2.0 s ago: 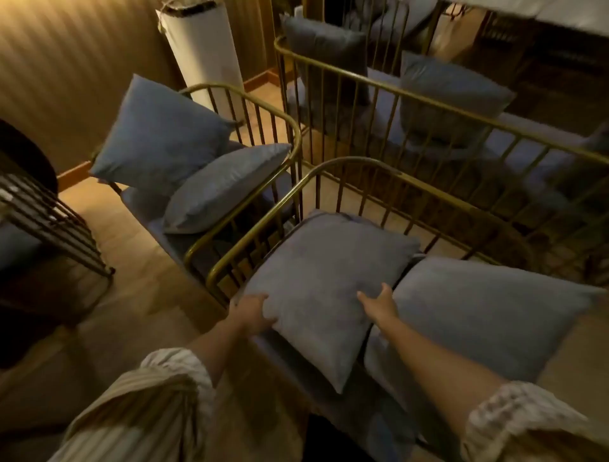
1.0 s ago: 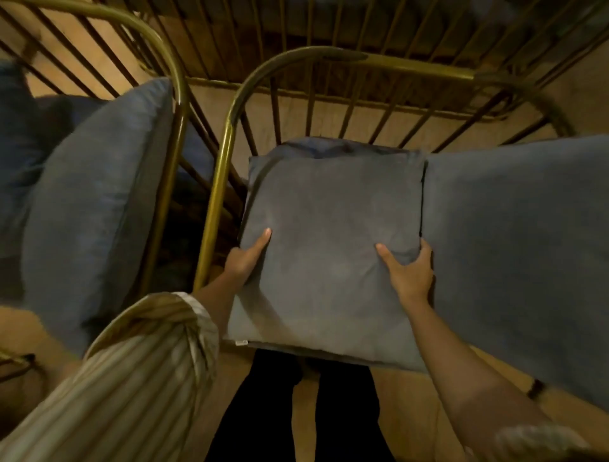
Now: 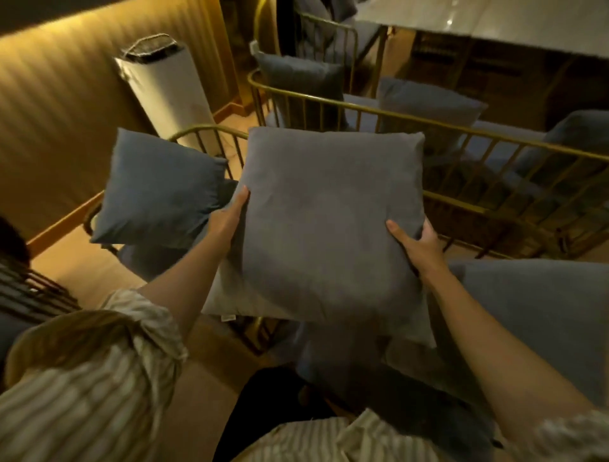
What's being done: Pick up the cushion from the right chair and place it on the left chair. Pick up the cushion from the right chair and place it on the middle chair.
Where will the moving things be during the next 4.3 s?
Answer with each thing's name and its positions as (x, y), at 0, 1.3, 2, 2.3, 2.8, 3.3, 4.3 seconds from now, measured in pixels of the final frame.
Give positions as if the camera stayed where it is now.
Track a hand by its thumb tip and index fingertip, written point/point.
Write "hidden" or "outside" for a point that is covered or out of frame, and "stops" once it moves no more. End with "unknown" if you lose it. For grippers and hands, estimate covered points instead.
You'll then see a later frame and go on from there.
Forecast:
grey square cushion: (325, 227) (208, 195) (223, 193) stops
grey square cushion: (538, 319) (538, 319) (538, 319) (538, 319) (506, 324) (499, 329) (400, 323)
left hand: (248, 186)/(249, 211) (160, 158)/(144, 159) (324, 218)/(331, 201) (385, 267)/(380, 255) (415, 302)/(395, 304) (429, 290)/(428, 308) (346, 287)/(335, 301)
right hand: (385, 218)/(408, 208) (224, 168)/(255, 164) (400, 263)/(423, 266) (496, 341)/(526, 347) (540, 349)/(601, 381) (539, 343)/(594, 377) (439, 358)/(454, 359)

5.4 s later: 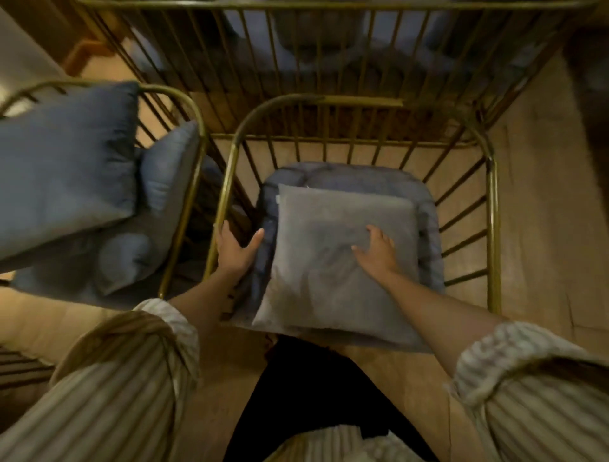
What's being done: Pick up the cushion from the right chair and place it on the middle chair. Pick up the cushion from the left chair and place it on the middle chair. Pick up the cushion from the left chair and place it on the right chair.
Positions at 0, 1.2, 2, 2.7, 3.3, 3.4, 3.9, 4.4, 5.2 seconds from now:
grey square cushion: (62, 167) (34, 172) (67, 108) (306, 40) (356, 87) (358, 95) (365, 117) stops
left hand: (261, 229)/(223, 222) outside outside/(0, 96) (229, 7)/(232, 34) (312, 78)/(285, 79) (320, 86)/(292, 87) (328, 112)/(297, 111) (257, 154)/(240, 131) (43, 258)/(30, 245)
right hand: (353, 249)/(368, 231) (69, 117)/(127, 139) (85, 64)/(149, 81) (366, 16)/(424, 30) (420, 78)/(438, 84) (423, 89)/(438, 94) (419, 133)/(431, 140) (346, 156)/(361, 156) (119, 216)/(151, 204)

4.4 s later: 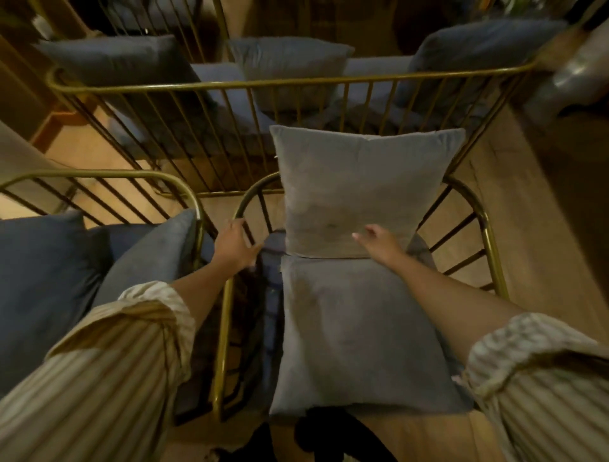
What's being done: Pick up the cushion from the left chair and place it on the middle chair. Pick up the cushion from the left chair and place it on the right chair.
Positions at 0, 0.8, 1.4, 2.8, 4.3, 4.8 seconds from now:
light grey cushion with tag: (147, 262) (156, 303) (176, 302) (209, 284) (354, 294) (373, 255)
left hand: (261, 242)/(240, 218) (23, 398)/(5, 381) (81, 370)/(80, 375) (17, 328)/(48, 336) (278, 315)/(267, 282) (53, 363)/(41, 342)
right hand: (352, 234)/(364, 230) (119, 338)/(152, 312) (99, 330)/(174, 296) (143, 331)/(203, 305) (359, 308)/(409, 276) (184, 300)/(206, 262)

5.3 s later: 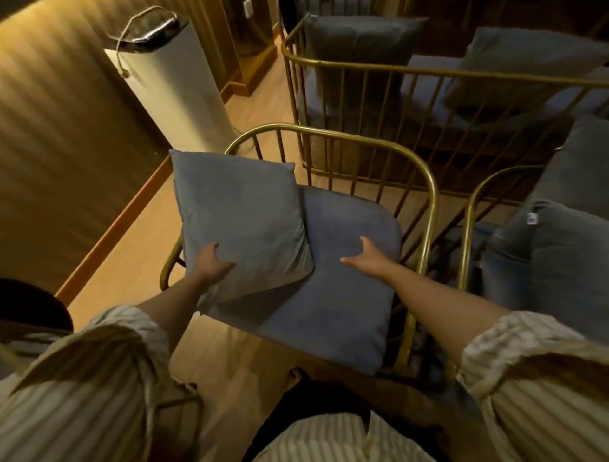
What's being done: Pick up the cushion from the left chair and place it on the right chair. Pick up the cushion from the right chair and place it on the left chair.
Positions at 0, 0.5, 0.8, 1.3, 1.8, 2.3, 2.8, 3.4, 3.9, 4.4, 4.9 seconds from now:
light grey cushion with tag: (571, 267) (571, 267) (571, 267) (571, 267) (571, 267) (571, 267) (571, 267) (571, 267) (550, 312) (540, 313) (511, 277)
blue-grey square cushion: (240, 224) (243, 235) (245, 238) (271, 244) (305, 271) (307, 270) (303, 271) (304, 237) stops
left hand: (236, 261)/(215, 243) (210, 204)/(183, 197) (204, 184)/(183, 191) (220, 205)/(214, 210) (242, 288)/(225, 297) (250, 273)/(231, 271) (266, 267)/(243, 264) (430, 252)/(436, 247) (590, 290)/(539, 279) outside/(539, 276) (567, 221)/(505, 233)
right hand: (340, 259)/(360, 239) (292, 253)/(304, 261) (266, 249)/(260, 280) (304, 240)/(303, 254) (332, 288)/(345, 298) (341, 287)/(356, 280) (345, 298)/(362, 287) (521, 281)/(533, 270) outside outside outside

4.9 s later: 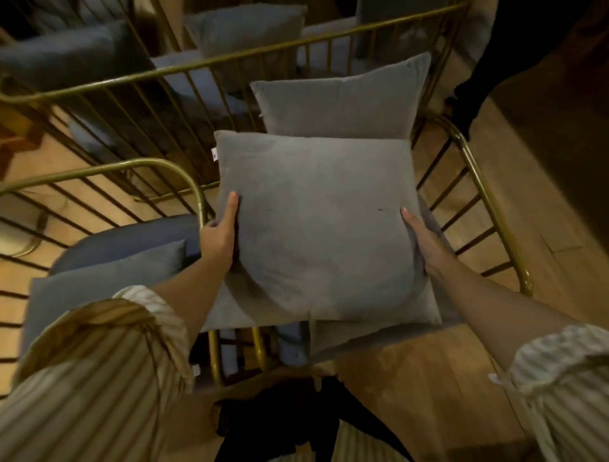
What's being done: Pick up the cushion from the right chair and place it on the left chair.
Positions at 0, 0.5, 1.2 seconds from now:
light grey cushion with tag: (319, 229) (136, 250) outside
left hand: (232, 192)/(226, 215) (18, 235)/(63, 261) outside
right hand: (400, 207)/(393, 219) (227, 198)/(249, 203) (66, 174)/(102, 167)

